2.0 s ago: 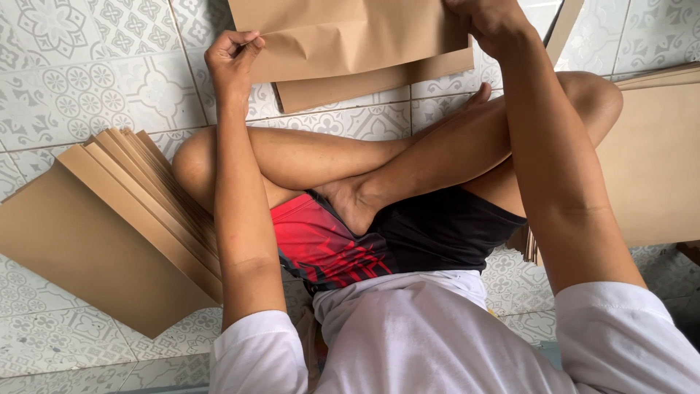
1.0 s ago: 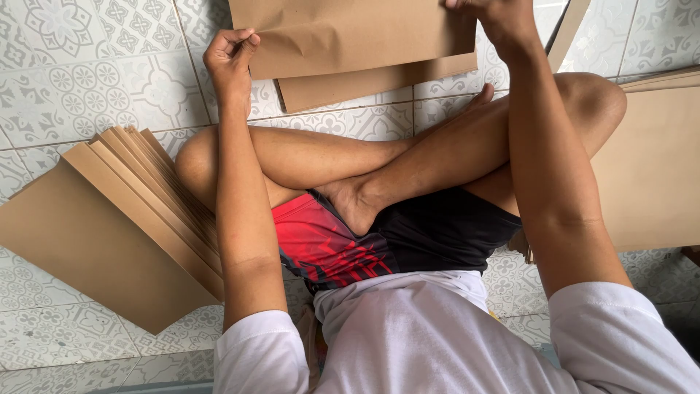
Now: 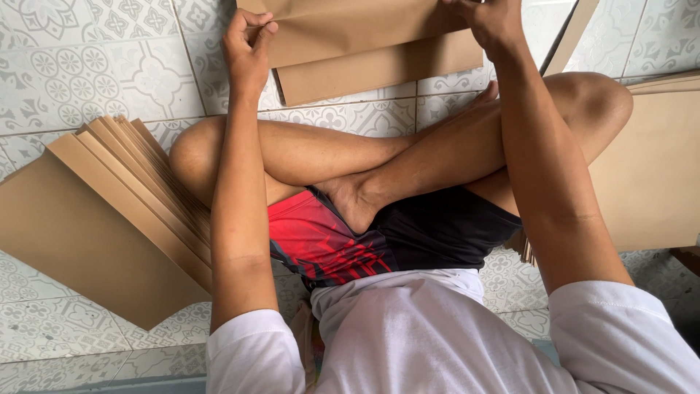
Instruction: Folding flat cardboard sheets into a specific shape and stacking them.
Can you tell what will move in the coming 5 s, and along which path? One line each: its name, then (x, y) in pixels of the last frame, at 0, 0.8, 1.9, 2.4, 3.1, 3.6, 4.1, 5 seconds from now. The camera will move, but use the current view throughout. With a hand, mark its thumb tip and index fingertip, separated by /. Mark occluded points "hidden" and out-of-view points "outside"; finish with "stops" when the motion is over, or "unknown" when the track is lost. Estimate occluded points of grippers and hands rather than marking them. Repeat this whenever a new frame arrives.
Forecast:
left hand: (275, 28)/(268, 26) (286, 41)/(269, 10) (288, 28)/(278, 24) (316, 32)/(296, 19) (302, 31)/(332, 12) (343, 79)/(325, 15) (336, 62)/(334, 36) (312, 56)/(313, 27)

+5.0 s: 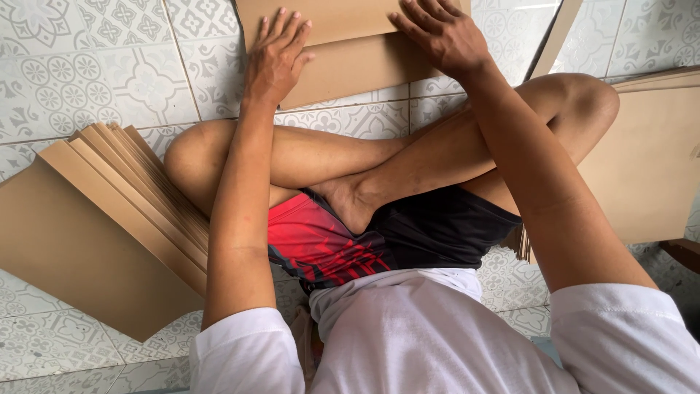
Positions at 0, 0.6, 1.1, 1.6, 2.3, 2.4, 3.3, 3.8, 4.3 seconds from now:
brown cardboard sheet: (352, 15) (349, 23) (349, 22) (315, 20) (335, 14) (353, 5) outside outside outside
left hand: (308, 53)/(308, 24) (304, 60)/(316, 38) (310, 70)/(319, 47) (388, 34)/outside (301, 38)/(265, 13) (302, 38)/(266, 14) (277, 51)/(272, 41) (278, 72)/(260, 44) (235, 22)/outside
right hand: (411, 30)/(390, 9) (404, 35)/(385, 12) (392, 53)/(382, 15) (385, 68)/(384, 13) (343, 81)/(341, 11) (319, 92)/(310, 23) (450, 23)/(463, 17) (464, 15)/(475, 10) outside

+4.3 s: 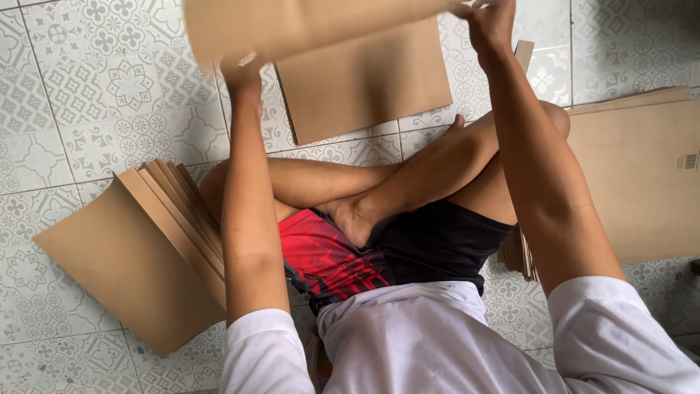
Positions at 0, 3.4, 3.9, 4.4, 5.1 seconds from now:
brown cardboard sheet: (334, 16) (344, 45) (344, 50) (336, 42) (349, 59)
left hand: (249, 80)/(248, 64) (329, 29)/outside (286, 31)/(271, 9) (318, 115)/(314, 83) (315, 107)/(319, 90)

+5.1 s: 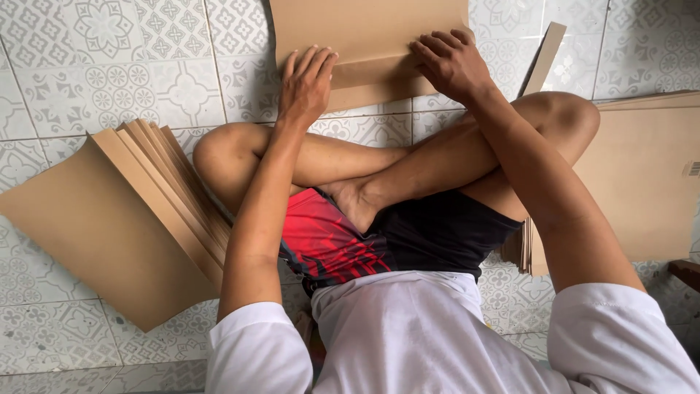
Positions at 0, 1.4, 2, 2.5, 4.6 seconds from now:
brown cardboard sheet: (370, 22) (368, 37) (366, 33) (361, 28) (356, 34)
left hand: (327, 74)/(334, 54) (331, 95)/(353, 71) (393, 90)/(382, 53) (355, 60)/(336, 28) (292, 43)/(256, 22)
right hand: (417, 63)/(412, 40) (398, 107)/(387, 66) (399, 125)/(387, 69) (397, 122)/(381, 65) unknown

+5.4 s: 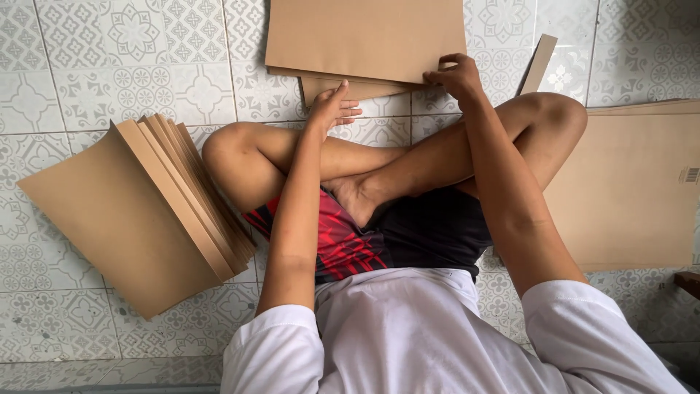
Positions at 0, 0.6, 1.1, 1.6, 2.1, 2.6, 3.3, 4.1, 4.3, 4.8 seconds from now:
brown cardboard sheet: (366, 24) (367, 29) (375, 36) (395, 41) (362, 39) (111, 255) (96, 272) (113, 254) (113, 251) (126, 243)
left hand: (345, 82)/(352, 94) (346, 80)/(344, 86) (338, 92)/(318, 68) (343, 102)/(334, 74) (306, 95)/(289, 57) (64, 302)/(43, 282) (80, 310)/(26, 305) (104, 274)/(69, 272) (103, 273)/(68, 272) (115, 267)/(77, 269)
right hand: (427, 76)/(440, 63) (398, 108)/(401, 105) (453, 36)/(459, 36) (445, 69)/(457, 55) (418, 42)/(420, 43) (165, 214)/(153, 157) (178, 264)/(122, 243) (111, 230)/(112, 183) (111, 217)/(111, 176) (76, 256)/(64, 232)

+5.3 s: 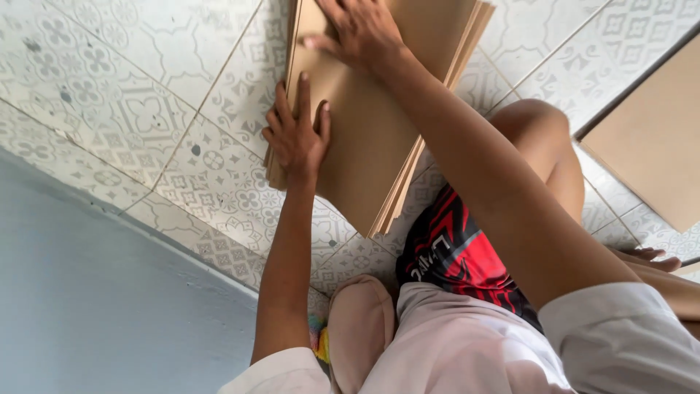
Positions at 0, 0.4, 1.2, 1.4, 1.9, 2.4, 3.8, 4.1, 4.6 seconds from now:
brown cardboard sheet: (366, 98) (367, 93) (396, 141) stops
brown cardboard sheet: (658, 137) (658, 137) (658, 137) (674, 129) (669, 133) outside (699, 131) (680, 137) (652, 137)
left hand: (325, 103)/(304, 76) (321, 105)/(300, 79) (355, 60)/(361, 36) (586, 86)/(626, 70) (622, 150)/(615, 141) (641, 175)/(646, 167) (619, 163)/(626, 145) (599, 158)/(598, 144) (601, 162)/(605, 146)

